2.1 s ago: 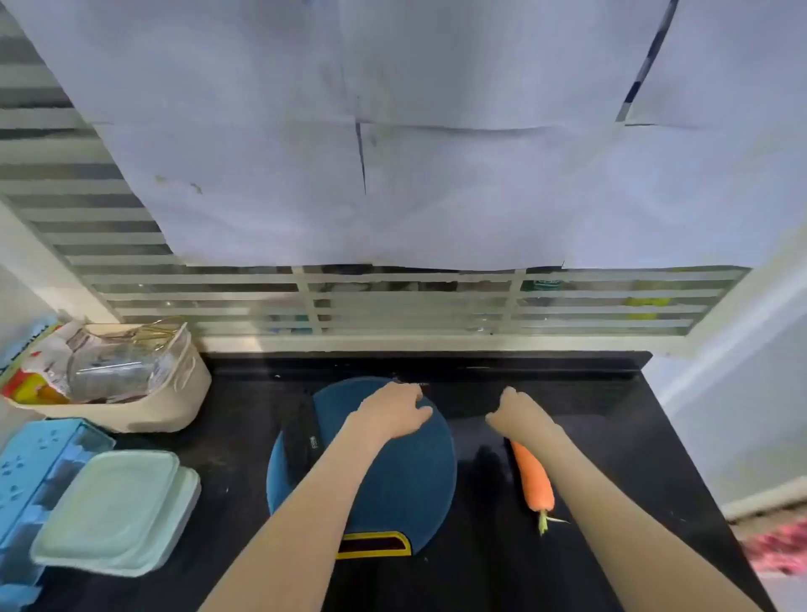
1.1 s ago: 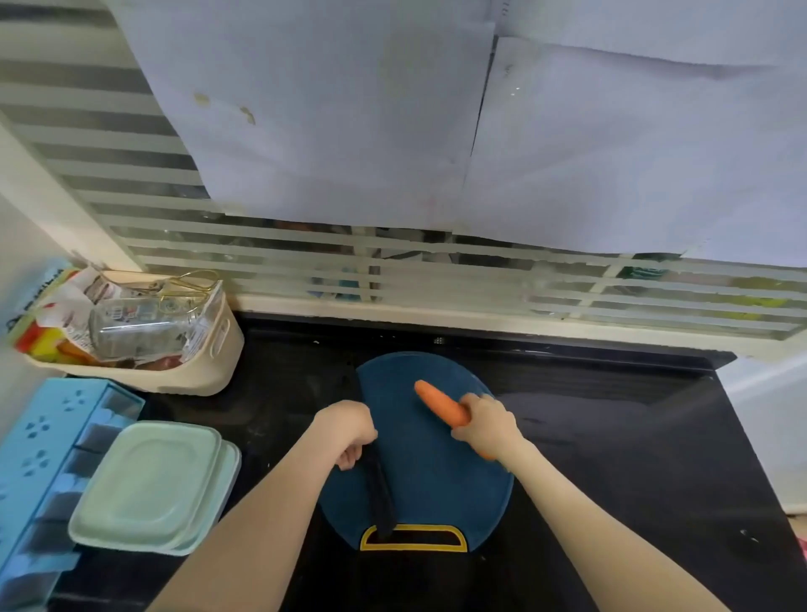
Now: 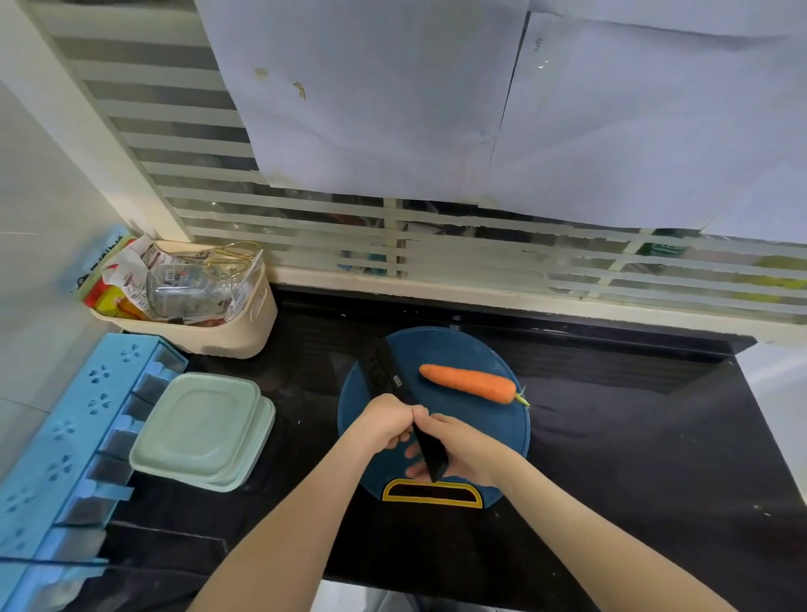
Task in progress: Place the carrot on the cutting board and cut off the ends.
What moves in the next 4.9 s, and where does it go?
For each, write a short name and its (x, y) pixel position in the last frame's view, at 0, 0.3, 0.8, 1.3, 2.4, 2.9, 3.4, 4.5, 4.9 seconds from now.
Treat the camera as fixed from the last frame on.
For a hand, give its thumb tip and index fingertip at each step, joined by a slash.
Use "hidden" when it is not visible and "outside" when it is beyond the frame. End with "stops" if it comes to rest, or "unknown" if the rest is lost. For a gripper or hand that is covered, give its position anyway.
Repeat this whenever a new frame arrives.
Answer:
orange carrot: (470, 382) (470, 382) (470, 382) (470, 382) (470, 382) (470, 382) (470, 382) (456, 388) (439, 385)
black kitchen knife: (403, 406) (418, 396) (464, 419) (485, 404) (513, 424) (460, 385) (426, 372) (525, 399) (501, 394)
black knife sheath: (386, 377) (387, 375) (429, 415) (445, 384) (390, 405) (355, 396) (307, 398) (311, 409) (311, 409)
left hand: (422, 412)/(415, 426) (405, 373)/(406, 373) (426, 394)/(427, 395) (442, 373)/(385, 353) (387, 412)/(390, 382) (379, 399)/(341, 383) (343, 392)/(291, 383) (457, 396)/(466, 372) (453, 387)/(450, 363)
right hand: (411, 411)/(405, 435) (432, 416)/(438, 425) (477, 434)/(493, 439) (496, 420)/(518, 444) (567, 447)/(576, 451) (490, 423)/(500, 424) (447, 409)/(451, 415) (526, 422)/(528, 436) (501, 416)/(501, 429)

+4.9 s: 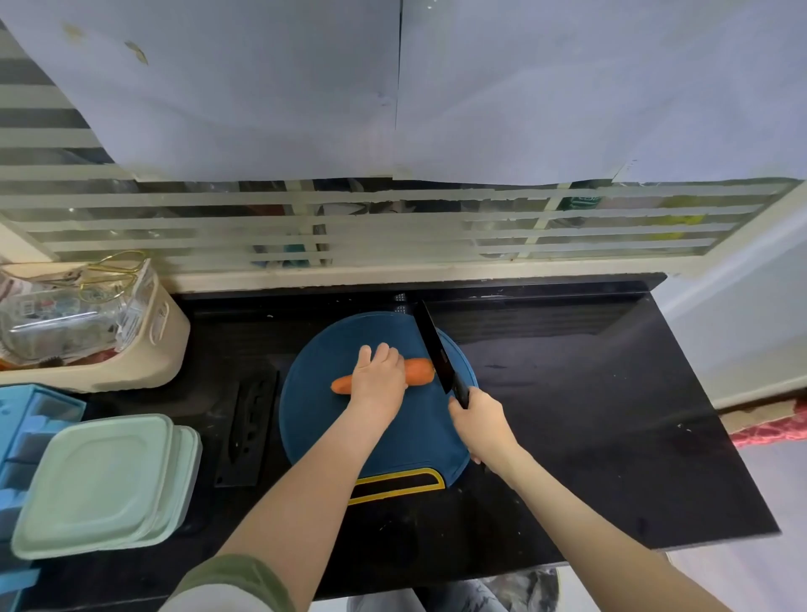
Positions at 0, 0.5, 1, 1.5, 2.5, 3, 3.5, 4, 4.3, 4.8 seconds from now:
orange carrot: (385, 377) (386, 381) (387, 379) (386, 380) (377, 389) (366, 386) (353, 402) (353, 402) (353, 402) (358, 398)
black kitchen knife: (449, 372) (448, 376) (440, 375) (439, 372) (449, 382) (442, 375) (451, 389) (467, 397) (479, 394) (462, 383)
carrot top with green stem: hidden hidden hidden hidden hidden hidden (436, 367) (456, 366) (467, 373) (465, 377)
left hand: (400, 374)/(394, 350) (408, 371)/(394, 353) (411, 372)/(400, 356) (410, 372)/(399, 357) (394, 380)/(397, 360) (378, 381)/(383, 361) (396, 372)/(400, 355) (456, 362)/(452, 360) (454, 356)/(455, 354) (391, 370)/(375, 354)
right hand: (452, 396)/(453, 408) (448, 397)/(449, 408) (443, 404)/(444, 412) (442, 402)/(441, 408) (457, 411)/(456, 418) (442, 408)/(452, 414) (467, 410)/(480, 414) (494, 422)/(506, 421) (508, 424)/(517, 427) (466, 404)/(471, 415)

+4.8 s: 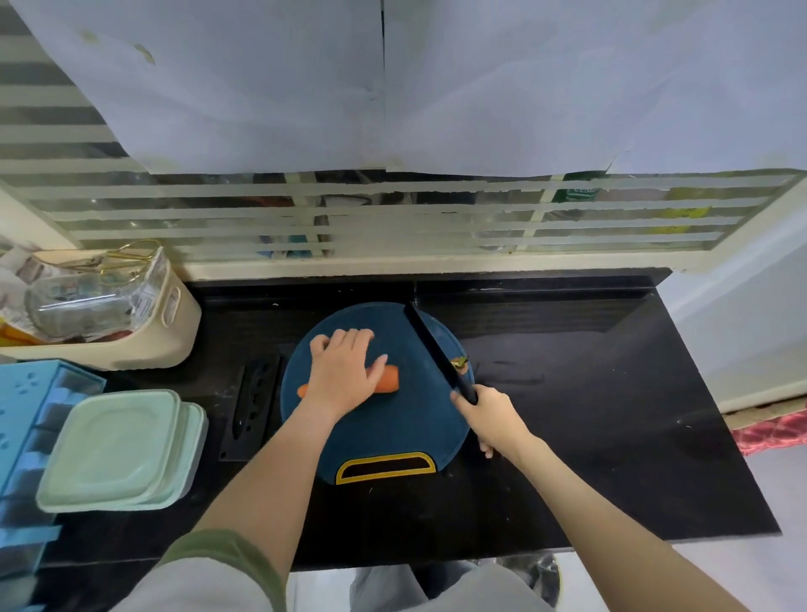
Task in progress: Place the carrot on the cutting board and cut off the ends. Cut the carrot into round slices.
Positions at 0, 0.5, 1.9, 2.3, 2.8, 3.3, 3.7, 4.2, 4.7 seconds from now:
orange carrot: (351, 384) (350, 382) (349, 385) (345, 383) (342, 383) (354, 390) (356, 393) (368, 383) (361, 373)
black kitchen knife: (450, 371) (406, 371) (395, 370) (412, 366) (429, 360) (422, 364) (421, 374) (436, 379) (411, 362)
large carrot slice: hidden hidden (404, 360) (415, 352) (434, 346) stops
left hand: (381, 356)/(367, 342) (376, 369)/(360, 354) (373, 374)/(362, 360) (357, 366)/(361, 354) (341, 369)/(359, 361) (349, 382)/(375, 374) (373, 379)/(334, 390) (358, 386)/(360, 360) (360, 372)/(361, 346)
right hand: (453, 391)/(459, 403) (409, 390)/(410, 408) (400, 398)/(403, 404) (419, 394)/(417, 403) (433, 391)/(437, 399) (426, 393)/(430, 404) (429, 403)/(429, 415) (440, 402)/(442, 418) (415, 385)/(418, 406)

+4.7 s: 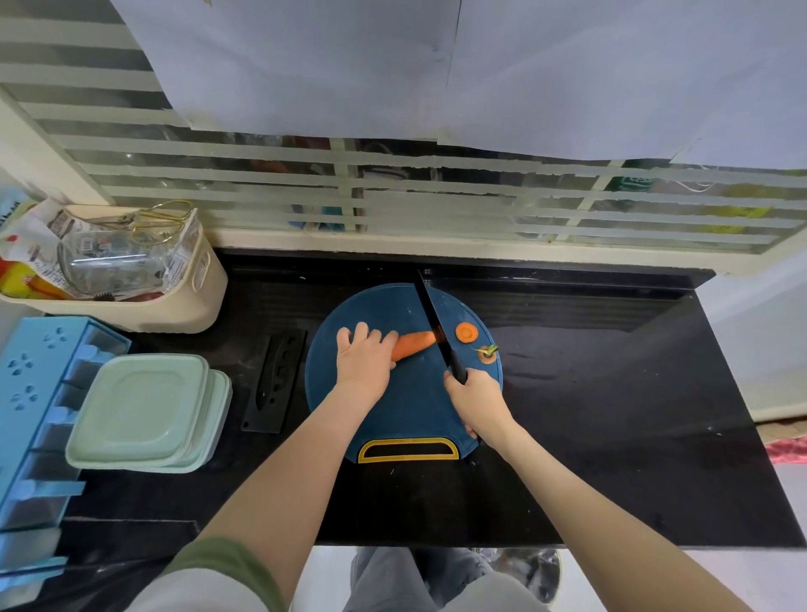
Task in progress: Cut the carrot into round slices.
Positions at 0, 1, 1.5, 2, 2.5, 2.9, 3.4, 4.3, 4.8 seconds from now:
orange carrot: (391, 352) (388, 351) (387, 350) (388, 349) (381, 353) stops
black kitchen knife: (445, 346) (437, 353) (439, 342) (437, 347) (447, 361) (466, 347) (424, 350) stops
small carrot tip: hidden (444, 344) (444, 344) (444, 344) (451, 350) (458, 348) (467, 346) stops
left hand: (391, 351)/(393, 325) (404, 348)/(391, 330) (403, 348)/(390, 331) (403, 347)/(389, 330) (397, 353)/(384, 331) (390, 356)/(381, 334) stops
right hand: (448, 369)/(450, 390) (436, 384)/(434, 396) (440, 373)/(437, 382) (437, 375)/(433, 387) (450, 388)/(444, 399) (469, 374)/(466, 385) (429, 378)/(425, 389) (419, 380)/(418, 389) (425, 381)/(426, 390)

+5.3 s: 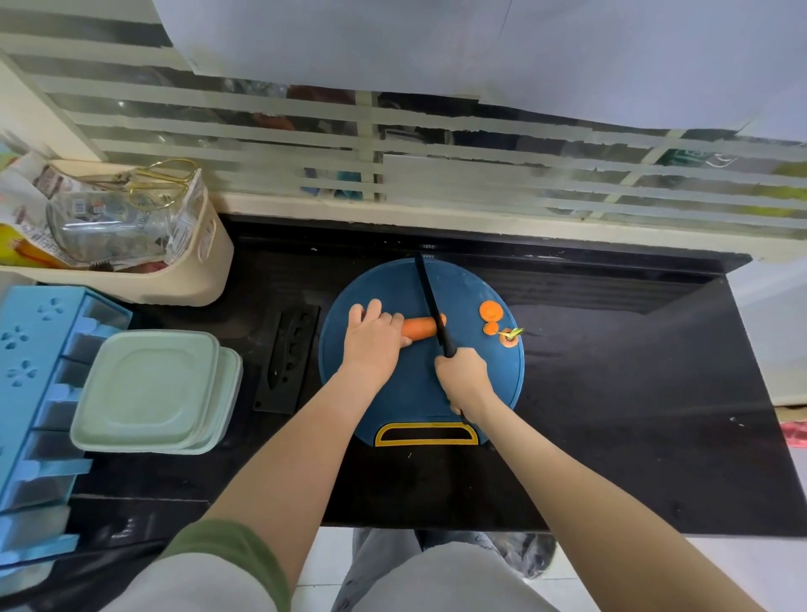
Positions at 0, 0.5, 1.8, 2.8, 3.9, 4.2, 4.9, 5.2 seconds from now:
orange carrot: (393, 333) (394, 331) (392, 332) (367, 330) (387, 330) stops
left hand: (410, 330)/(396, 311) (409, 327)/(395, 314) (409, 329)/(394, 318) (380, 331)/(369, 311) (402, 326)/(393, 308) (403, 330)/(396, 308) (393, 332)/(383, 313) (395, 328)/(382, 310)

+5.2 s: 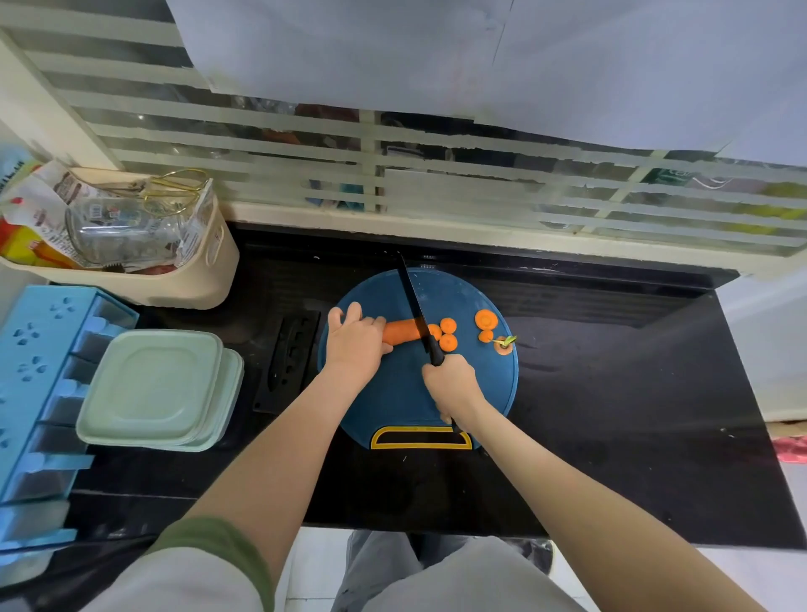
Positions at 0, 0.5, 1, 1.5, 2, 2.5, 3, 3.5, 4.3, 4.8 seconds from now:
orange carrot: (381, 336) (378, 337) (378, 342) (363, 338) (360, 340) (359, 340) (361, 343) (354, 344) (365, 341) (363, 341)
black kitchen knife: (424, 331) (421, 333) (417, 331) (414, 332) (402, 337) (397, 337) (394, 334) (416, 334) (412, 335) (398, 336)
round carrot slice: hidden hidden hidden hidden hidden hidden (396, 323) (420, 326) (432, 319) (432, 319)
left hand: (392, 337)/(380, 319) (391, 337)/(380, 319) (390, 342)/(381, 321) (377, 340)/(359, 314) (372, 341)/(360, 327) (370, 338)/(358, 329) (371, 344)/(360, 325) (373, 354)/(350, 313) (374, 341)/(363, 326) (374, 339)/(362, 326)
right hand: (430, 366)/(431, 376) (423, 366)/(425, 375) (420, 360)/(425, 370) (423, 366)/(428, 377) (412, 369)/(413, 382) (404, 368)/(405, 374) (400, 364)/(403, 373) (424, 368)/(425, 377) (424, 368)/(433, 372) (405, 370)/(405, 382)

